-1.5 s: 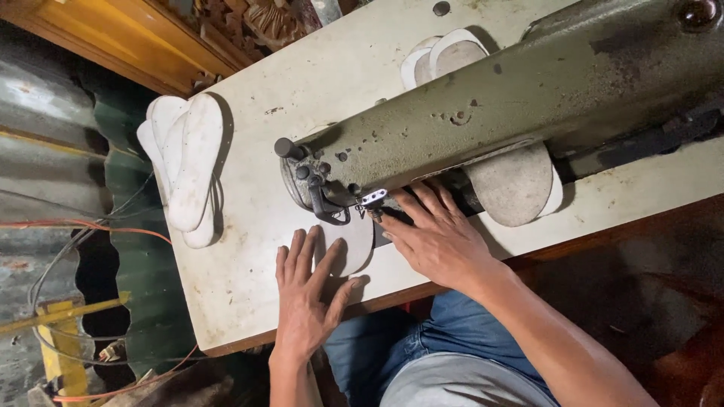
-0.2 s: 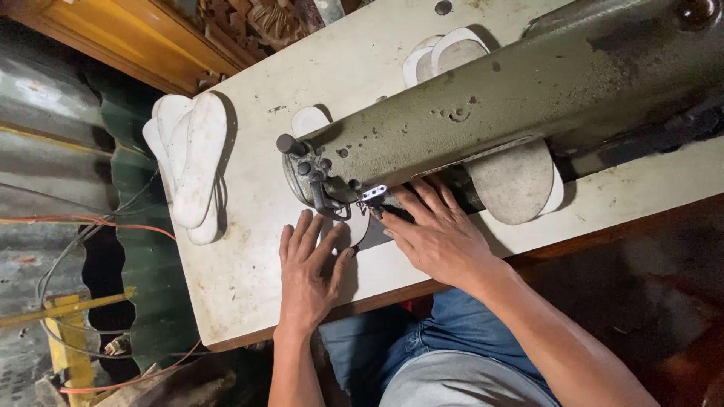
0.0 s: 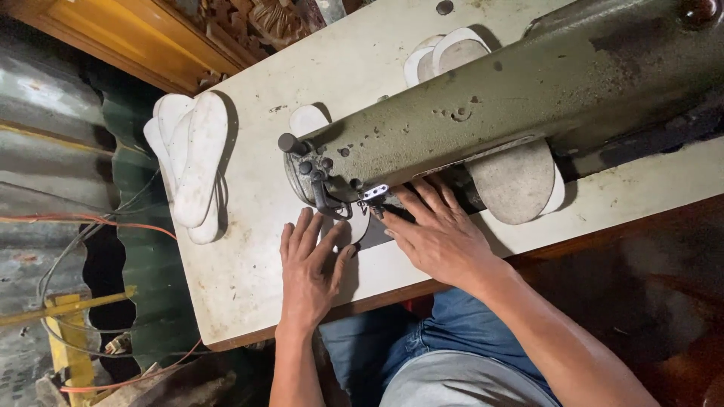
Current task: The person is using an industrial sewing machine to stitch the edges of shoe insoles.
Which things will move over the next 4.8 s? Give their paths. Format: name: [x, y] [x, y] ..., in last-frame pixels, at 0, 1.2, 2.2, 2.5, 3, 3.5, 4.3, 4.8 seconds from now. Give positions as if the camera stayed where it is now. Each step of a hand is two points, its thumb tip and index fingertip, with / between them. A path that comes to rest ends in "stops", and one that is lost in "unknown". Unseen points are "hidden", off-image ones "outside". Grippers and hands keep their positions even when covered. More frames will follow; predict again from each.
white shoe insole: [329, 179] [309, 176] [288, 193] [287, 204] [300, 241] [335, 258] [370, 269] [371, 261]
left hand: [353, 247]/[345, 224] [357, 228]/[346, 225] [359, 219]/[336, 223] [354, 218]/[335, 225] [357, 219]/[340, 233] [353, 241]/[347, 230] [361, 243]/[353, 221] [358, 238]/[349, 217]

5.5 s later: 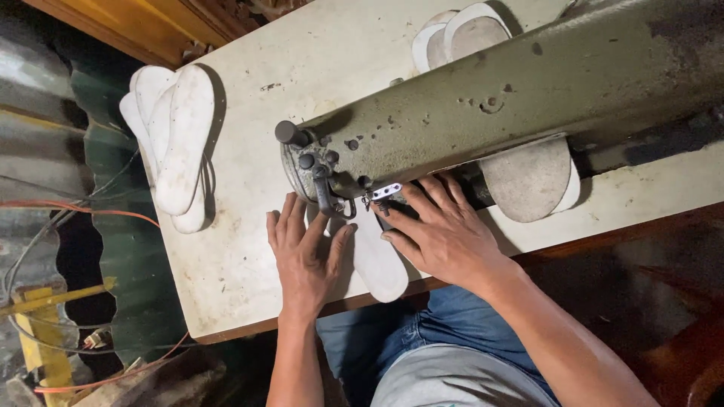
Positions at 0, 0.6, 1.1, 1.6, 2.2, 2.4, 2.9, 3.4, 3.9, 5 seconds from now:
white shoe insole: [369, 242] [368, 228] [354, 213] [347, 204] [343, 191] [341, 184] [328, 169] [324, 156] [324, 142] [281, 172]
left hand: [349, 229]/[334, 211] [356, 229]/[339, 209] [355, 234]/[337, 191] [349, 225]/[335, 181] [349, 226]/[330, 191] [357, 233]/[328, 185] [356, 234]/[323, 171] [347, 218]/[327, 161] [342, 205]/[330, 156] [342, 217]/[317, 187]
right hand: [389, 237]/[390, 219] [387, 238]/[386, 216] [386, 244]/[377, 212] [383, 244]/[375, 212] [385, 257]/[381, 210] [387, 256]/[389, 213] [385, 250]/[392, 209] [374, 243]/[371, 208] [368, 243]/[365, 210] [390, 241]/[385, 211]

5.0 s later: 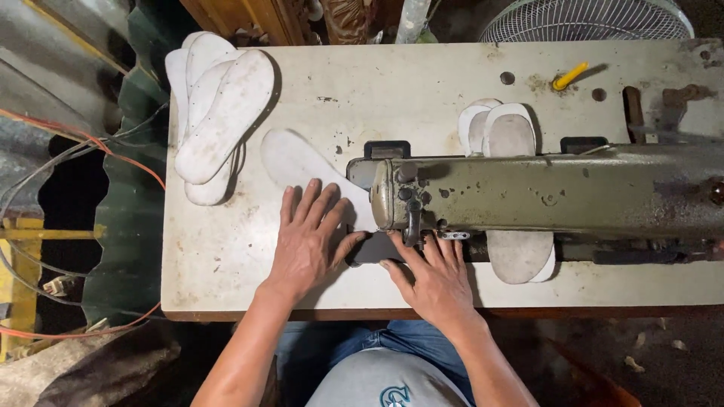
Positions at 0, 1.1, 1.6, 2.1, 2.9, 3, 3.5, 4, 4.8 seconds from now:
white shoe insole: [321, 179] [373, 252] [373, 246] [368, 225] [366, 194] [366, 192] [365, 171] [354, 159] [316, 186]
left hand: [364, 235]/[348, 201] [393, 300]/[384, 277] [391, 325]/[375, 276] [371, 301]/[364, 273] [365, 273]/[359, 245] [366, 267]/[360, 242] [370, 248]/[360, 222] [371, 233]/[360, 205] [360, 238]/[356, 218]
right hand: [393, 268]/[396, 240] [399, 260]/[399, 238] [399, 262]/[408, 256] [398, 262]/[403, 246] stops

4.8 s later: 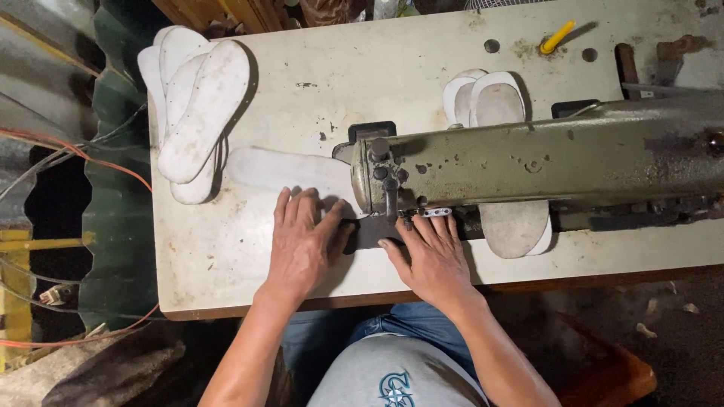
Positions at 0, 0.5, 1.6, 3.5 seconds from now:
white shoe insole: [300, 175] [309, 172] [307, 205] [330, 216]
left hand: [350, 224]/[344, 205] [335, 207]/[338, 182] [344, 224]/[326, 186] [310, 220]/[315, 204]

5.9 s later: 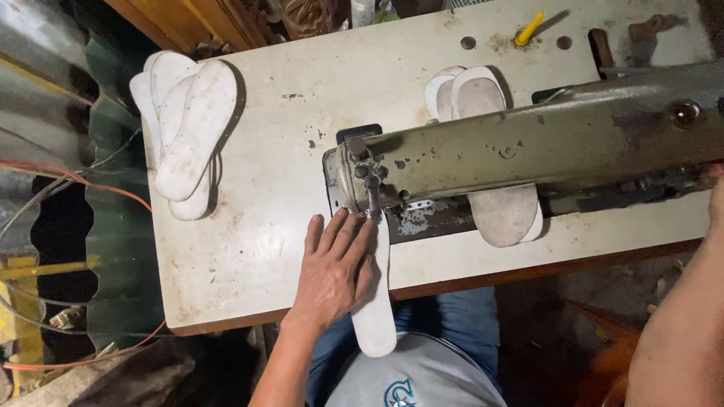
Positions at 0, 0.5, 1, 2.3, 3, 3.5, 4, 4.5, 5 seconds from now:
white shoe insole: [369, 283] [375, 279] [382, 282] [389, 281] stops
left hand: [369, 259]/[373, 222] [373, 254]/[370, 222] [387, 255]/[374, 221] [397, 255]/[379, 222] [397, 253]/[379, 218] [396, 252]/[378, 216] [396, 260]/[379, 221] [400, 261]/[376, 218] [402, 265]/[378, 222]

